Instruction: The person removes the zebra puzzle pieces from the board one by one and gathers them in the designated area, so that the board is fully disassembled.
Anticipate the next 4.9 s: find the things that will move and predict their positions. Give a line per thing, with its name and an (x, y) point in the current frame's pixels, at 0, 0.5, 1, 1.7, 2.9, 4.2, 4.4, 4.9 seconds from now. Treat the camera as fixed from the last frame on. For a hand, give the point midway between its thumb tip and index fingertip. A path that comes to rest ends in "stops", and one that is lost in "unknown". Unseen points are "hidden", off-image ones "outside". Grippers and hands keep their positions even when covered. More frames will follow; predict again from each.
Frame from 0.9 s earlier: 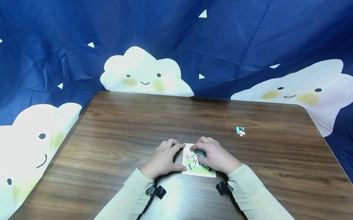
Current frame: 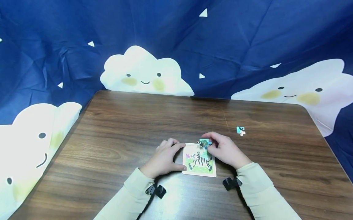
teal edge puzzle piece with tree and mane: (204, 144) (215, 135) (234, 129) (256, 130) (256, 130) (260, 132) stops
right hand: (209, 142) (224, 134) (243, 129) (264, 130) (262, 129) (256, 129) (248, 130) (221, 142)

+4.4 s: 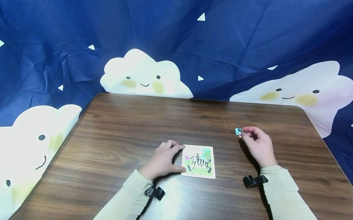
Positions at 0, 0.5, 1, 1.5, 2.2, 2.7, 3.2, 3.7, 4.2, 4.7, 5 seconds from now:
green and blue corner puzzle piece: (207, 153) (207, 153) (207, 153) (207, 153) (206, 154) (205, 156) (204, 156) (210, 152) (234, 141) (261, 136) (274, 132)
right hand: (246, 132) (220, 143) (206, 157) (207, 156) (211, 154) (211, 156) (211, 156) (217, 151) (241, 140) (266, 135) (279, 133)

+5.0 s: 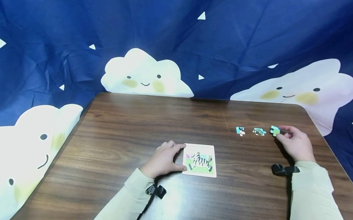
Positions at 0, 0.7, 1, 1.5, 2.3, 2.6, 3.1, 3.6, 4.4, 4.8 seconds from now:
right hand: (280, 131) (284, 132) (286, 131) (287, 131) (294, 136) (271, 140) (215, 145) (198, 159) stops

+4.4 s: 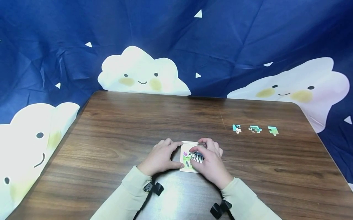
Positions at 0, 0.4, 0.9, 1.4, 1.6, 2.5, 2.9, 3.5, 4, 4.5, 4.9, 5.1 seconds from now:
puzzle piece with pink zebra muzzle: (188, 155) (187, 156) (192, 152) (209, 146) (213, 146) (235, 144) (238, 143) stops
right hand: (195, 157) (195, 156) (200, 152) (217, 145) (221, 145) (243, 143) (247, 142) (247, 143) (249, 140) (245, 130) (232, 135) (216, 141)

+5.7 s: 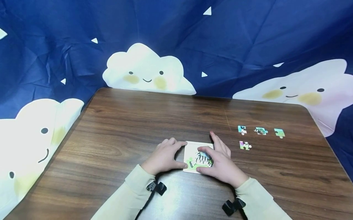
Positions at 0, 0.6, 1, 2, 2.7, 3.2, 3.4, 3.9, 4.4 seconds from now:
zebra-striped puzzle piece: (200, 158) (201, 158) (202, 158) (201, 154) (241, 145) (257, 146) (259, 145) (265, 145) (263, 145)
right hand: (201, 159) (202, 159) (203, 160) (207, 153) (246, 145) (264, 146) (266, 145) (270, 145) (268, 139)

